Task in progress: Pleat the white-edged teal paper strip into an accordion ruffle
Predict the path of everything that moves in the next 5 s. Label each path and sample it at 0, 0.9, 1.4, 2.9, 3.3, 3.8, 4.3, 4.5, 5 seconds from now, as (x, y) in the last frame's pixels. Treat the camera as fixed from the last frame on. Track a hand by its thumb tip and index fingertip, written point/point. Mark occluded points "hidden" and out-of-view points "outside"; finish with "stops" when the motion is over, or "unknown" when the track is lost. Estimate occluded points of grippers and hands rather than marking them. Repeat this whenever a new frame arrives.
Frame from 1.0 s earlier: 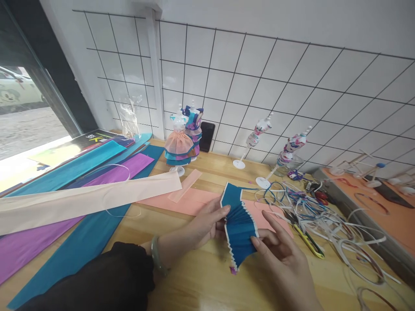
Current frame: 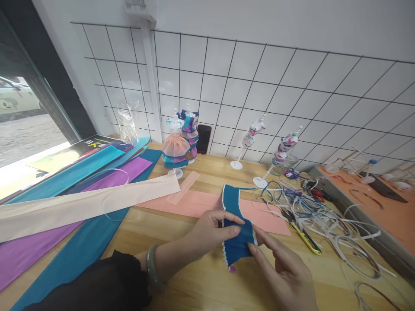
left hand: (244, 230)/(246, 224) (241, 227)/(238, 205) (241, 227)/(242, 214) (237, 230)/(237, 232) (237, 231)/(233, 226) (238, 230)/(233, 230) (237, 230)/(233, 222) (238, 230)/(233, 226) (239, 230)/(232, 231)
right hand: (253, 250)/(252, 227) (256, 243)/(248, 234) (256, 238)/(251, 229) (252, 237)/(247, 233) (251, 234)/(248, 233) (250, 235)/(246, 233) (248, 234)/(246, 238) stops

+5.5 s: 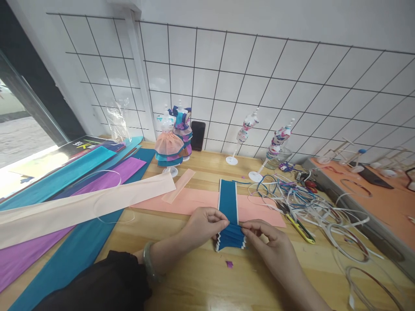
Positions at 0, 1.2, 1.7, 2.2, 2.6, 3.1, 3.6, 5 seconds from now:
white-edged teal paper strip: (232, 220) (233, 221) (233, 222) (232, 221) (232, 221) (230, 221) (232, 217) (235, 232)
left hand: (233, 222)/(227, 225) (236, 228)/(231, 230) (236, 231)/(232, 233) (234, 224)/(228, 228) (233, 220)/(228, 223) (225, 206)/(230, 205) (226, 211)/(224, 198) (237, 230)/(235, 228)
right hand: (245, 230)/(241, 229) (243, 232)/(237, 224) (241, 233)/(235, 225) (245, 231)/(239, 222) (246, 230)/(242, 220) (248, 242)/(241, 235) (241, 260)/(227, 251) (243, 234)/(240, 223)

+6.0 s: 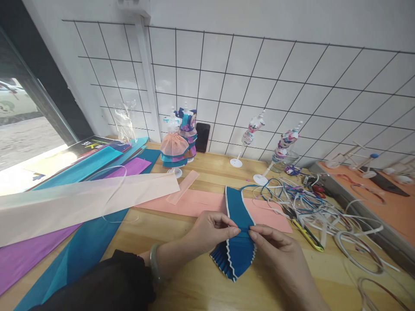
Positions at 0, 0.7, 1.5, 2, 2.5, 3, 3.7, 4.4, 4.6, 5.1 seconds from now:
left hand: (242, 232)/(238, 231) (243, 234)/(238, 224) (239, 233)/(241, 229) (238, 229)/(239, 228) (237, 228)/(237, 228) (235, 227)/(236, 226) (235, 226)/(238, 224) (234, 224)/(237, 223) (234, 224)/(237, 226) (238, 228)/(239, 226)

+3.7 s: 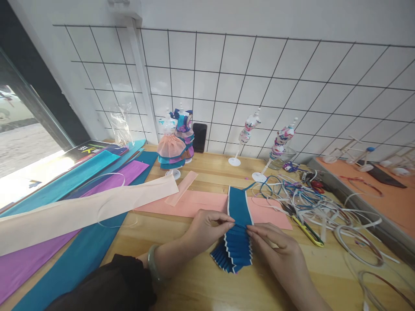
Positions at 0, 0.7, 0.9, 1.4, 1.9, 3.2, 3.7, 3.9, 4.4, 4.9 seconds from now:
left hand: (235, 225)/(237, 223) (233, 223)/(237, 222) (233, 223)/(237, 225) (238, 228)/(239, 225) (237, 226)/(236, 226) (240, 232)/(237, 212) (240, 232)/(239, 215) (239, 229)/(238, 215) (235, 228)/(236, 223) (235, 227)/(236, 227)

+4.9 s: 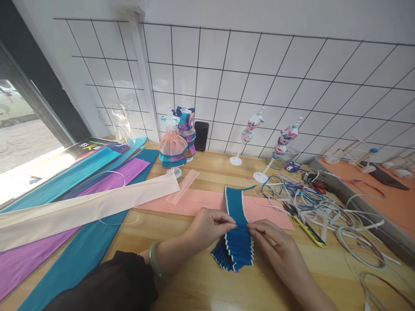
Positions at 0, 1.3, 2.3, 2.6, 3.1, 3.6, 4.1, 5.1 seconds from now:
left hand: (237, 226)/(237, 227) (240, 225)/(235, 225) (239, 223)/(232, 222) (239, 223)/(233, 218) (242, 231)/(239, 217) (240, 230)/(240, 222) stops

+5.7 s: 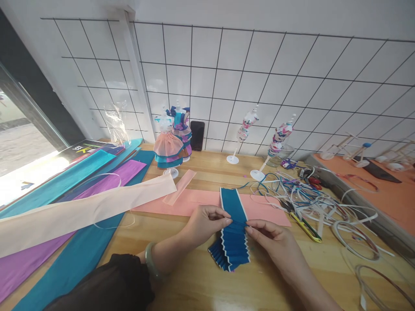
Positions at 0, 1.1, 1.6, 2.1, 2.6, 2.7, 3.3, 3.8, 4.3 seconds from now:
left hand: (234, 222)/(232, 220) (234, 224)/(232, 221) (232, 223)/(233, 220) (234, 222)/(235, 224) (233, 224)/(234, 220) (234, 225)/(234, 219) (235, 223)/(235, 220) (236, 224)/(232, 219) (237, 229)/(235, 212)

